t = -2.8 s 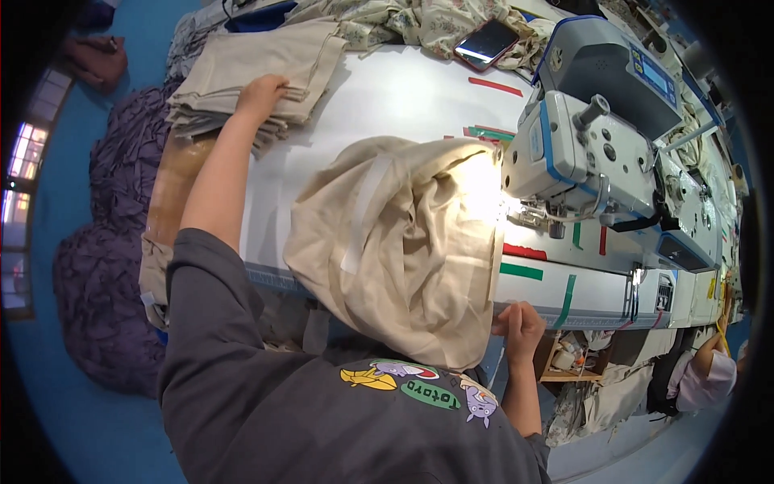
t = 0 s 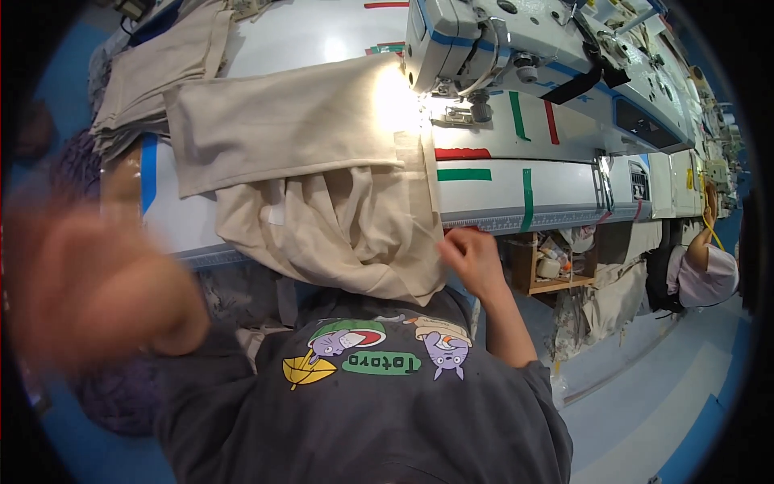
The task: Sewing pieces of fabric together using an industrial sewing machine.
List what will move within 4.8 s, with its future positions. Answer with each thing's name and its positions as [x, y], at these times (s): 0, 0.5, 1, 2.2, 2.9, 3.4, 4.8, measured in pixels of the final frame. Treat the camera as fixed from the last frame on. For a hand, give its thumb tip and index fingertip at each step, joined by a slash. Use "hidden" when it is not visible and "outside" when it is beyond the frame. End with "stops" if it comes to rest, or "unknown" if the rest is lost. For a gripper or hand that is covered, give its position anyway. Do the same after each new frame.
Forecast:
large beige fabric piece: [345, 224] [357, 231] [376, 285] [399, 177] [375, 106] [377, 92] [332, 114]
beige fabric panel: [290, 127] [290, 127] [327, 190] [355, 240] [340, 212] [365, 220] [360, 219]
right hand: [436, 239]/[443, 246] [398, 276]/[393, 284] [409, 281]/[401, 281] [383, 290]/[371, 286] [395, 263]/[388, 254] [407, 263]/[396, 259] [416, 277]/[411, 277]

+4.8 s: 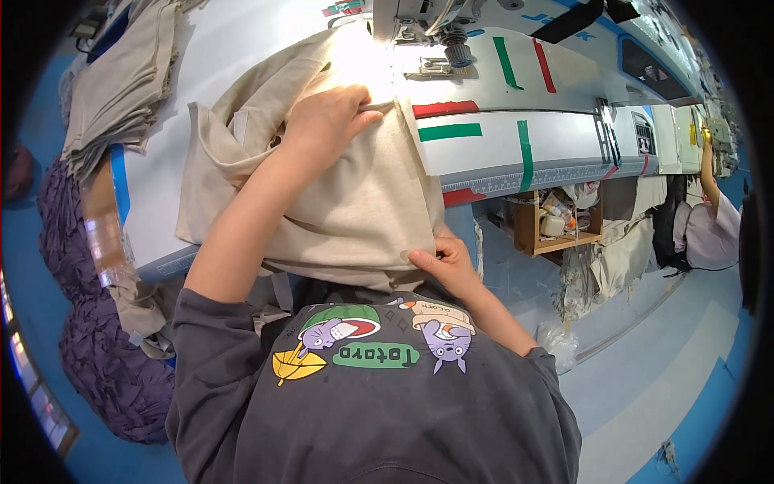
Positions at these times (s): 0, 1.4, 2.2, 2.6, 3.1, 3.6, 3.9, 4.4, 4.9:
beige fabric panel: [327, 200] [325, 193] [313, 199] [309, 186] [307, 188] [313, 187] [312, 187] [316, 193] [308, 193]
metal swing-arm seam guide: [431, 68] [431, 68] [431, 68] [431, 68] [431, 68] [458, 78] [477, 88] [488, 126] [488, 126]
left hand: [380, 115]/[361, 105] [396, 106]/[373, 102] [378, 127]/[395, 107] [376, 112]/[392, 95] [374, 121]/[393, 91] [374, 124]/[395, 93] [380, 129]/[399, 89] [389, 119]/[403, 87] [387, 117]/[401, 85]
right hand: [407, 251]/[402, 250] [415, 247]/[409, 263] [422, 241]/[440, 249] [426, 224]/[443, 236] [431, 212]/[439, 211] [456, 94]/[452, 93] [433, 116]/[442, 115] [430, 147]/[449, 147] [431, 184]/[454, 188]

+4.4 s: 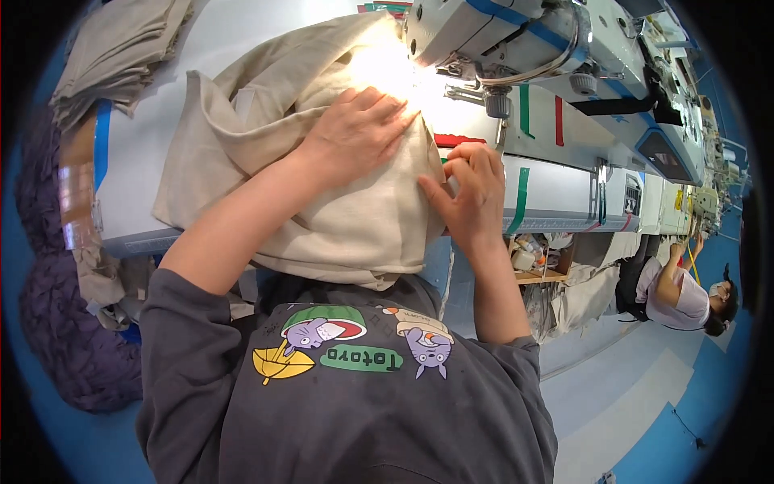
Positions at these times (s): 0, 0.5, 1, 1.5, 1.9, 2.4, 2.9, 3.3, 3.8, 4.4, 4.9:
large beige fabric piece: [302, 79] [295, 80] [295, 74] [306, 74] [302, 74] [296, 67] [299, 59] [303, 48] [307, 31] [324, 36] [318, 232]
beige fabric panel: [308, 200] [300, 198] [300, 201] [303, 199] [300, 197] [299, 188] [300, 182] [299, 170] [300, 161] [297, 134] [292, 132]
left hand: [397, 136]/[420, 108] [396, 134]/[419, 105] [391, 133]/[418, 106] [393, 133]/[418, 107] [395, 138]/[413, 117] [393, 129]/[422, 103] [394, 127]/[415, 105] [389, 114]/[412, 97] [385, 93]/[402, 86] [344, 283]/[374, 253] [261, 217]/[262, 204]
right hand: [432, 175]/[451, 180] [424, 211]/[446, 220] [409, 242]/[427, 255] [421, 170]/[441, 177] [416, 179]/[420, 176] [414, 172]/[418, 165] [414, 162]/[421, 158] [414, 150]/[416, 137] [413, 127]/[420, 124] [371, 282]/[377, 265] [366, 288]/[361, 282]

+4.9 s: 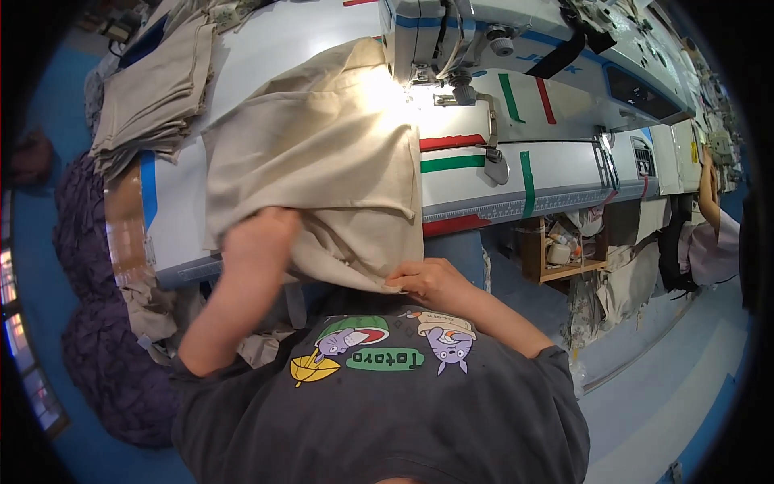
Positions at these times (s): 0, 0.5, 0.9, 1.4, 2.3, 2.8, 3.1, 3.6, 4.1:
large beige fabric piece: [351, 242] [315, 249] [312, 249] [316, 246] [374, 246] [374, 240] [374, 236] [371, 217] [384, 230]
beige fabric panel: [314, 157] [312, 168] [310, 169] [306, 161] [302, 161] [302, 151] [301, 148] [299, 133] [303, 137]
left hand: [298, 232]/[298, 221] [396, 222]/[413, 207] [395, 233]/[412, 218] [403, 223]/[413, 213] [404, 172]/[419, 148] [406, 157]/[419, 134] [403, 167]/[420, 141] [400, 147]/[413, 125] [398, 171]/[417, 142]
right hand: [402, 292]/[397, 286] [412, 296]/[408, 287] [410, 300]/[407, 291] [424, 191]/[440, 190] [432, 214]/[433, 210] [431, 202]/[432, 194] [431, 192]/[432, 185] [426, 170]/[428, 164] [417, 284]/[418, 266]

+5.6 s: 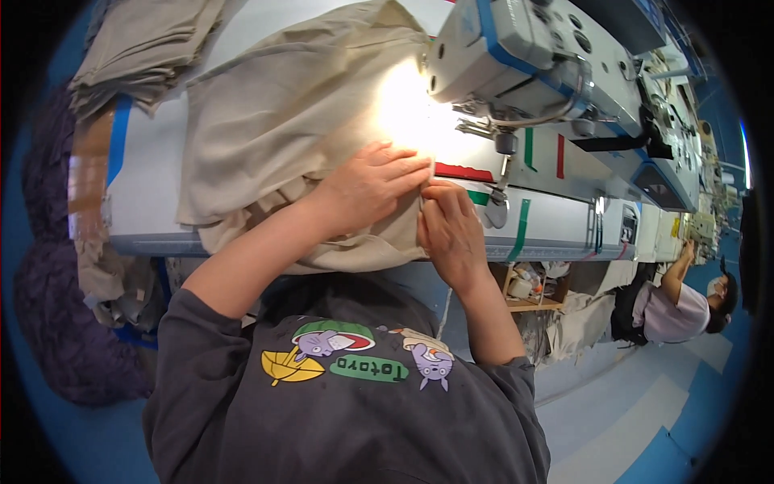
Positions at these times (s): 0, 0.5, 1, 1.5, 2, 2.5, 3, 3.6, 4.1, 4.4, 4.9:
large beige fabric piece: [357, 244] [356, 232] [357, 227] [360, 200] [337, 175] [334, 210] [360, 229] [349, 225] [366, 231] [369, 240] [362, 222]
beige fabric panel: [296, 121] [302, 108] [303, 101] [304, 82] [283, 55] [292, 83] [286, 100] [286, 88] [297, 92] [278, 104] [276, 99]
metal swing-arm seam guide: [498, 200] [498, 200] [498, 200] [498, 200] [498, 200] [498, 200] [499, 199] [445, 151] [464, 137] [462, 124] [469, 131]
left hand: [395, 195]/[429, 170] [393, 179]/[424, 161] [396, 171]/[423, 157] [402, 148]/[425, 131] [392, 130]/[393, 124] [294, 156]/[294, 146] [394, 180]/[419, 162] [402, 169]/[430, 147] [426, 169]/[437, 163] [396, 180]/[415, 145] [370, 174]/[371, 124]
right hand: [425, 216]/[427, 209] [423, 203]/[429, 198] [425, 195]/[429, 188] [426, 168]/[431, 164] [401, 208]/[410, 195] [391, 284]/[381, 275] [488, 227]/[502, 201] [420, 200]/[413, 181] [462, 178]/[469, 163] [431, 185]/[444, 152] [430, 216]/[430, 221]

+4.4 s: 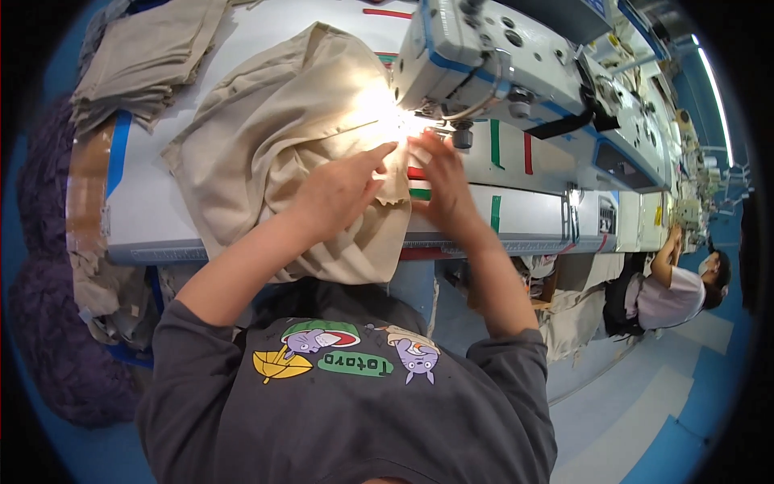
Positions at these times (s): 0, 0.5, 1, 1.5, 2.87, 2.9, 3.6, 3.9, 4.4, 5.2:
large beige fabric piece: [351, 242] [344, 226] [339, 221] [342, 202] [340, 219] [341, 218] [348, 206] [345, 200] [348, 193] [321, 208]
beige fabric panel: [266, 121] [264, 116] [265, 110] [256, 99] [259, 110] [259, 111] [262, 109] [263, 108] [258, 104] [243, 105]
left hand: [373, 186]/[388, 152] [350, 182]/[349, 137] [349, 173]/[346, 129] [346, 147]/[342, 105] [373, 172]/[386, 157] [373, 173]/[386, 157] [377, 165]/[389, 149] [377, 157]/[390, 141] [376, 152]/[384, 141] [331, 182]/[344, 160]
right hand: [406, 190]/[416, 158] [407, 217]/[406, 221] [404, 210]/[401, 211] [407, 196]/[403, 198] [399, 156]/[412, 162] [399, 157]/[412, 162] [402, 162]/[409, 161] [404, 160]/[412, 158] [398, 163]/[409, 156] [393, 245]/[388, 240]

